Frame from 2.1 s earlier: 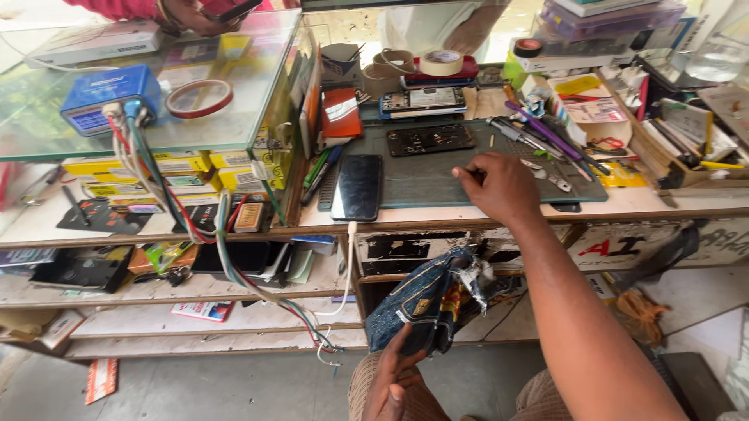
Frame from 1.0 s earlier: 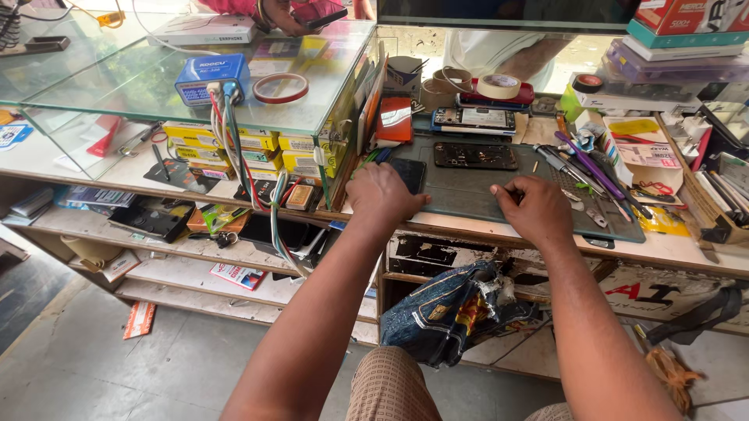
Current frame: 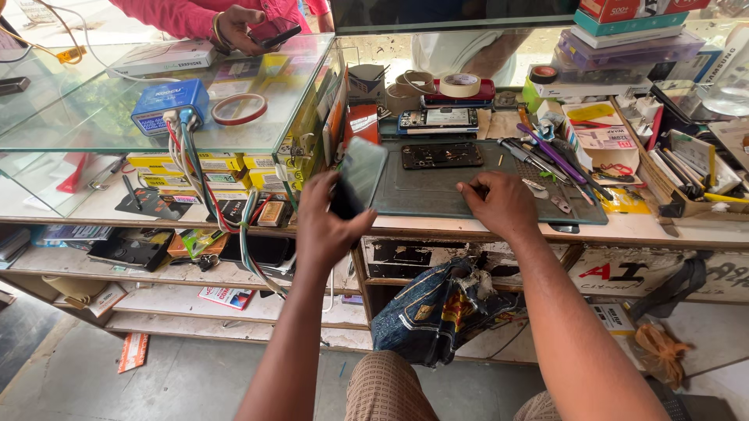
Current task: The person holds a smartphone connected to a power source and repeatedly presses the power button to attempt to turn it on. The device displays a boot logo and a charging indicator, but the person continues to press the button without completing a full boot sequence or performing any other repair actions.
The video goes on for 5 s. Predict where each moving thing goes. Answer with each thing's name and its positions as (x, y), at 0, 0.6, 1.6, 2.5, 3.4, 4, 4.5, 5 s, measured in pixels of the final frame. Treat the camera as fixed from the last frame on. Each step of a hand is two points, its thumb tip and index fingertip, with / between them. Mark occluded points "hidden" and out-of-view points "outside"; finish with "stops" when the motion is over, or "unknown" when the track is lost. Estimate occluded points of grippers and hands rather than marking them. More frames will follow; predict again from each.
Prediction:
black Vivo smartphone with white charging cable: (357, 179) (274, 323) (304, 325) (335, 319) (342, 320) stops
left hand: (370, 213)/(336, 178) (271, 341)/(283, 297) (298, 343)/(320, 296) (353, 331)/(334, 295) (360, 335)/(332, 293) (360, 333)/(335, 294) stops
right hand: (458, 188)/(473, 197) (432, 207)/(445, 217) (301, 341)/(296, 309) (350, 320)/(341, 303) (357, 322)/(354, 319) (359, 323)/(357, 320) stops

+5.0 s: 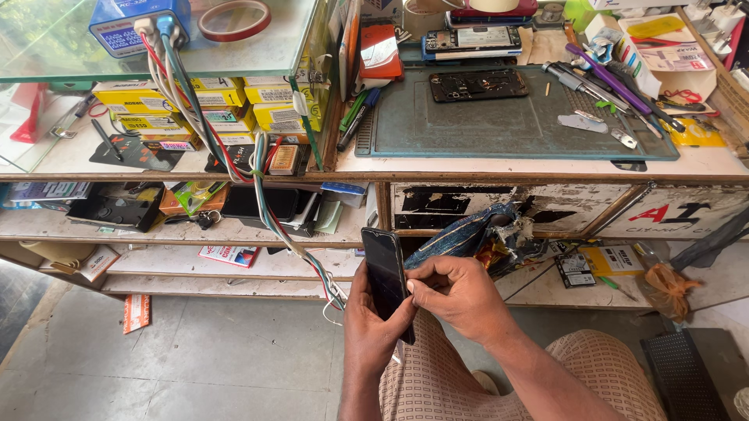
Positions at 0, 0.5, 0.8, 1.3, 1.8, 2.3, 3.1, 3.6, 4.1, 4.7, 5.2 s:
left hand: (414, 298)/(379, 255) (416, 296)/(386, 257) (415, 296)/(384, 256) (415, 296)/(384, 256) (414, 297)/(385, 257) (418, 294)/(383, 253) (419, 295)/(384, 254) (420, 296)/(391, 257) stops

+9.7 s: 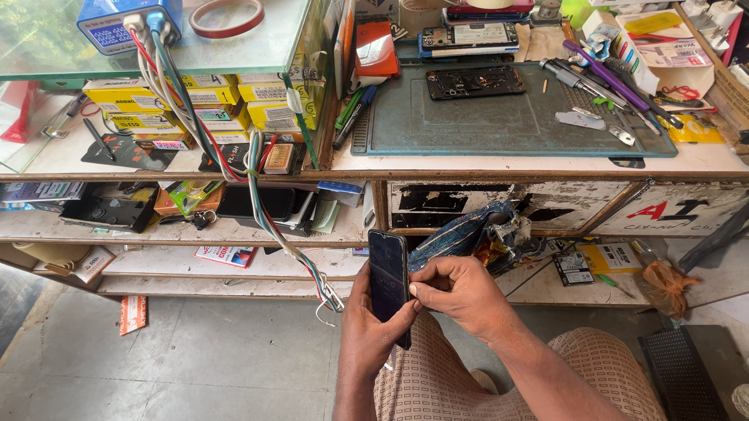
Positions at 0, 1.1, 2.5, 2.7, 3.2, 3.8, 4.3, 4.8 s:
left hand: (417, 303)/(378, 259) (417, 291)/(378, 254) (411, 290)/(384, 259) (410, 291)/(388, 260) (410, 291)/(389, 260) stops

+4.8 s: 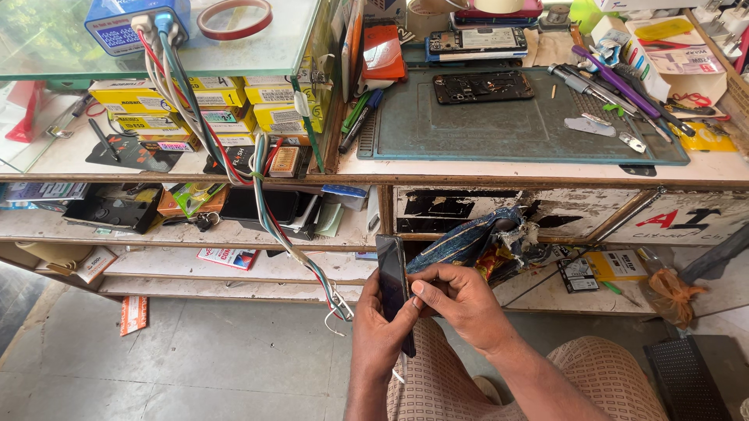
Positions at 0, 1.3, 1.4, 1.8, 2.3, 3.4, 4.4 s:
black Vivo smartphone with white charging cable: (394, 292) (400, 275) (400, 274) (404, 273) (400, 272) (402, 271) (396, 274)
left hand: (418, 299)/(400, 268) (401, 293)/(376, 254) (398, 298)/(378, 254) (381, 299)/(378, 253) (356, 300)/(374, 256) (359, 298)/(375, 258) (357, 285)/(374, 257)
right hand: (418, 287)/(409, 284) (426, 275)/(419, 263) (427, 273)/(420, 262) (430, 271)/(423, 261) (428, 271)/(425, 262) (431, 270)/(428, 260) (485, 233)/(486, 222)

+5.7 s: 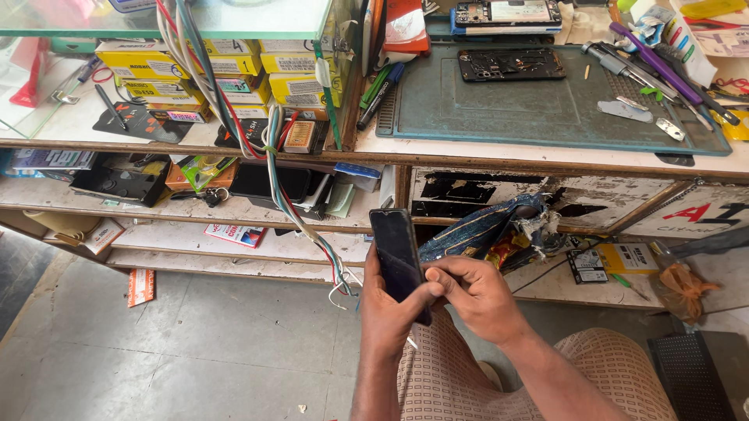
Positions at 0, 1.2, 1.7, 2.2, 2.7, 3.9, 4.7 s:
black Vivo smartphone with white charging cable: (400, 265) (413, 290) (415, 292) (401, 275) (401, 257) stops
left hand: (438, 286)/(394, 239) (402, 304)/(431, 277) (408, 306)/(437, 273) (421, 288)/(399, 242) (367, 265)/(382, 239) (366, 260)/(381, 241) (368, 263)/(387, 244)
right hand: (431, 278)/(419, 273) (417, 273)/(419, 267) (419, 277)/(424, 270) (425, 280)/(421, 269) (430, 269)/(424, 252) (506, 221)/(521, 201) (509, 220)/(524, 203)

